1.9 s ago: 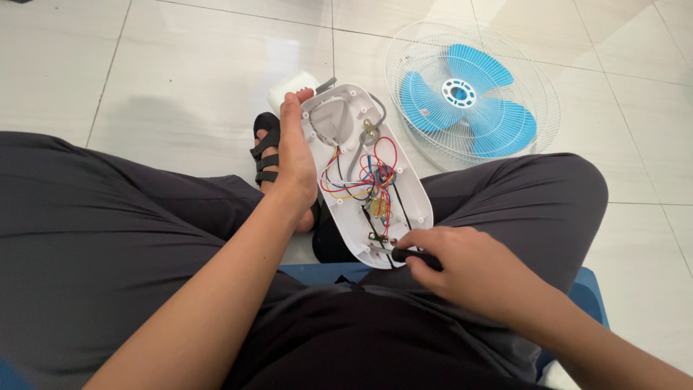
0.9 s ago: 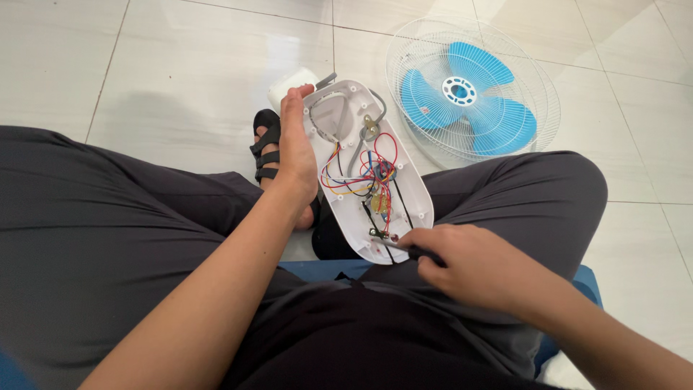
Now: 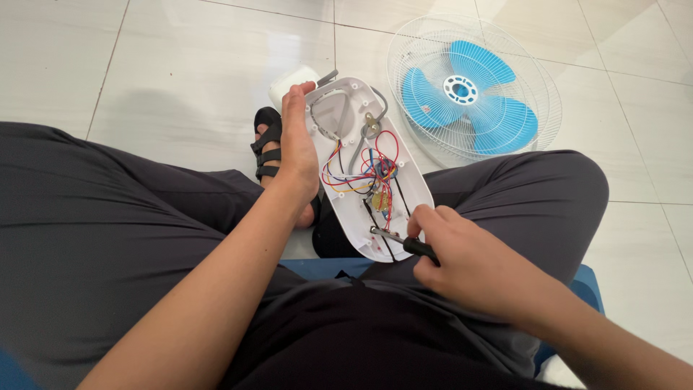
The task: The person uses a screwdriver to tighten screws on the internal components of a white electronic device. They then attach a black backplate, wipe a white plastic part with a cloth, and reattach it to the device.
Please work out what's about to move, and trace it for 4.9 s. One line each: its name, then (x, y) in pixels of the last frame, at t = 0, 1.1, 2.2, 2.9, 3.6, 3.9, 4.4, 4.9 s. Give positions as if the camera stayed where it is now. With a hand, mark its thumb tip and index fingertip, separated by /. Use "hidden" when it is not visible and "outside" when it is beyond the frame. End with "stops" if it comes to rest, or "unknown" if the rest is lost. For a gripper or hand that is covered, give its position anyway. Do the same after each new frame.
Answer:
black-handled screwdriver: (409, 244) (414, 248) (409, 237) (410, 241) (408, 239) (408, 234) (408, 230) (407, 237)
right hand: (419, 265)/(413, 235) (422, 267)/(405, 236) (414, 249)/(422, 233) (409, 250)/(431, 232) (412, 255)/(424, 224) (408, 243)/(433, 229) (408, 243)/(428, 222) (416, 253)/(428, 225)

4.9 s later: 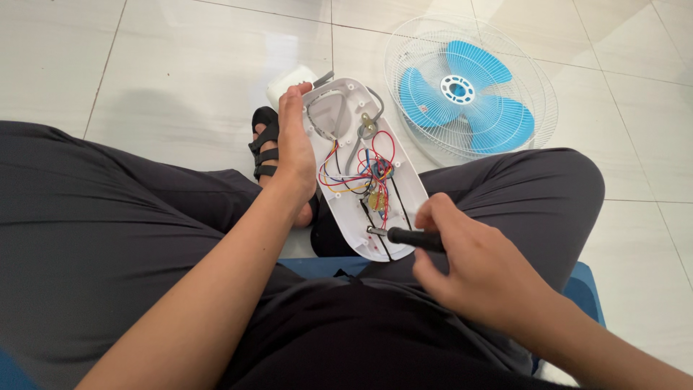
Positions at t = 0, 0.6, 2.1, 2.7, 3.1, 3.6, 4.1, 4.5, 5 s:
right hand: (414, 252)/(426, 225) (417, 246)/(429, 220) (406, 245)/(426, 223) (405, 245)/(422, 224) (406, 252)/(422, 222) (406, 256)/(412, 226) (417, 251)/(437, 244) (413, 253)/(430, 246) (407, 261)/(418, 247)

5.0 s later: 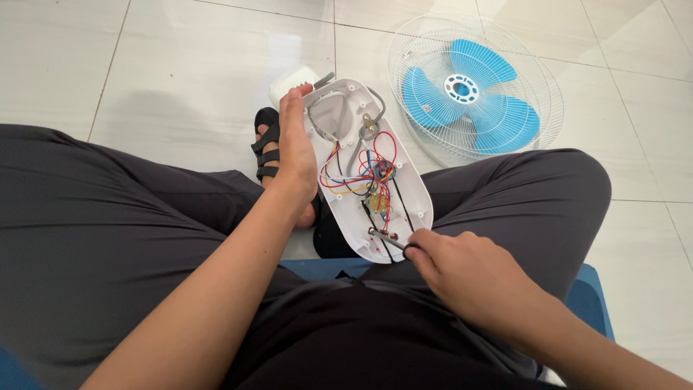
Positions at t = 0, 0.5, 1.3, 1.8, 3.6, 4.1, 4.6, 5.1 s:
white fan base housing: (367, 171) (367, 171) (366, 171) (368, 171) (343, 185) (342, 183) (336, 185) (310, 149)
black-handled screwdriver: (404, 247) (402, 248) (401, 251) (433, 151) (614, 134) (398, 170) (423, 127) (470, 47)
black oval backplate: (329, 237) (329, 237) (329, 237) (329, 237) (329, 237) (412, 194) (482, 143) (358, 199)
left hand: (291, 96)/(311, 87) (291, 95)/(310, 87) (292, 96)/(310, 87) (299, 94)/(311, 86) (293, 89)/(307, 99) (289, 87)/(301, 94) (286, 85)/(288, 94) (277, 106)/(272, 105)
right hand: (409, 262)/(420, 248) (412, 262)/(420, 241) (408, 267)/(398, 244) (425, 163)/(420, 171) (622, 73)/(613, 89) (389, 193)/(391, 179) (523, 97)/(525, 92) (391, 85)/(423, 72)

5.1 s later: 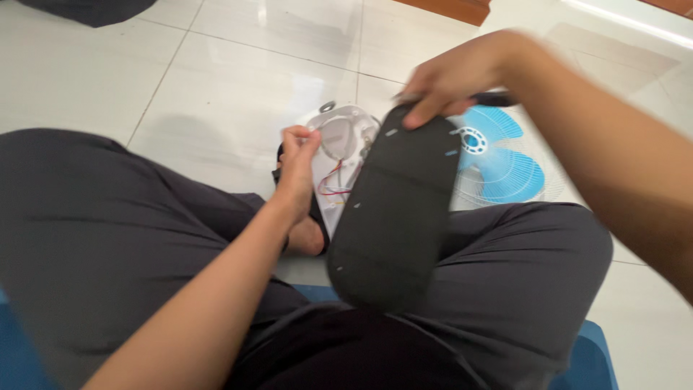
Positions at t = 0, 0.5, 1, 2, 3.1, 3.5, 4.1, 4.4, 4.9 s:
white fan base housing: (338, 173) (406, 236) (409, 230) (364, 199) (333, 218) (333, 127) (337, 197) (322, 194) (359, 193)
black-handled screwdriver: (489, 99) (421, 116) (443, 211) (433, 229) hidden hidden (461, 175) hidden hidden
black oval backplate: (396, 208) (350, 201) (357, 193) (493, 190) (403, 204) (388, 213) (409, 190) (388, 195) (363, 188)
left hand: (315, 133)/(309, 132) (324, 143)/(333, 144) (320, 141)/(332, 140) (318, 139)/(321, 125) (336, 136)/(347, 148) (332, 137)/(346, 150) (315, 133)/(303, 115) (301, 129)/(315, 119) (308, 139)/(311, 122)
right hand: (417, 124)/(447, 116) (352, 109)/(369, 104) (394, 160)/(397, 164) (445, 144)/(430, 151) (378, 155)/(349, 166) (417, 167)/(390, 186) (434, 173)/(426, 176) (411, 176)/(404, 166) (387, 168)/(390, 151)

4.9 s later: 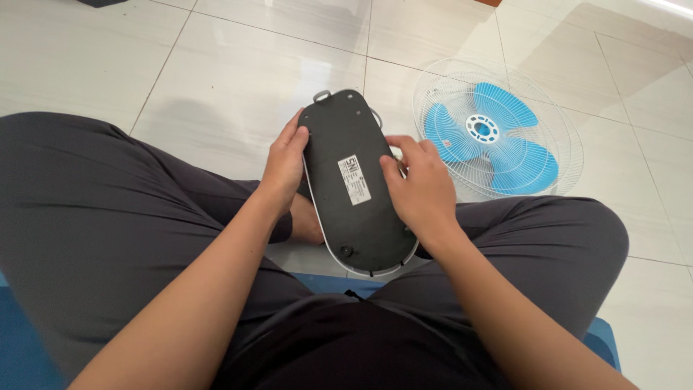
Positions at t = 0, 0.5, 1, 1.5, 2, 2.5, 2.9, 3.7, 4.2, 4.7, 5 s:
white fan base housing: (357, 184) (357, 188) (355, 183) (352, 180) (351, 189) (355, 197) (360, 191) (358, 188) (354, 190) (351, 195) (349, 199)
black-handled screwdriver: hidden hidden (450, 259) (438, 248) (433, 250) (420, 196) (426, 193) (414, 215) (417, 215) (417, 214) (412, 202)
black oval backplate: (358, 181) (356, 186) (355, 182) (352, 178) (351, 189) (355, 198) (360, 193) (358, 189) (354, 191) (350, 199) (349, 204)
left hand: (303, 128)/(306, 109) (305, 136)/(308, 109) (312, 131)/(303, 110) (346, 161)/(299, 104) (359, 173)/(326, 97) (357, 179)/(326, 123) (357, 199)/(319, 144) (344, 254)/(327, 182) (354, 169)/(336, 157) (367, 145)/(347, 119) (359, 150)/(341, 127)
right hand: (386, 159)/(389, 140) (390, 168)/(392, 149) (381, 191)/(389, 200) (380, 188)/(375, 191) (370, 216)/(374, 216) (386, 145)/(387, 160) (385, 116)/(384, 146) (379, 152)/(377, 174) (373, 150)/(372, 175) (396, 159)/(387, 173) (419, 168)/(408, 170)

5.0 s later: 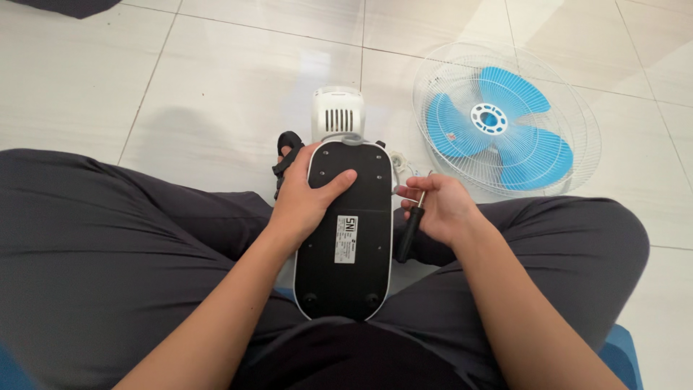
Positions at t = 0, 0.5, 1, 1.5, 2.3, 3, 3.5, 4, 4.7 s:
white fan base housing: (344, 225) (346, 224) (344, 223) (345, 223) (340, 224) (336, 225) (374, 208) (355, 229) (360, 242)
black-handled screwdriver: (413, 222) (407, 169) (405, 186) (403, 203) (403, 203) (403, 203) (403, 203) (403, 203) hidden
black oval backplate: (344, 231) (346, 229) (344, 227) (345, 227) (341, 227) (336, 229) (376, 219) (355, 231) (359, 247)
white U-shaped mounting bracket: (414, 184) (414, 184) (414, 184) (414, 184) (410, 187) (428, 146) (373, 192) (359, 237) (369, 261)
left hand: (351, 174)/(332, 147) (343, 172)/(334, 149) (340, 172)/(329, 146) (341, 172)/(330, 148) (337, 176)/(327, 150) (329, 183)/(310, 154) (341, 191)/(317, 146) (327, 210)/(325, 158) (329, 234)/(335, 176)
right hand: (420, 182)/(409, 183) (406, 161)/(404, 162) (391, 199)/(391, 202) (407, 184)/(413, 194) (415, 203)/(416, 189) (453, 144)/(445, 149) (399, 178)/(392, 182) (390, 221)/(379, 225) (388, 242)/(379, 249)

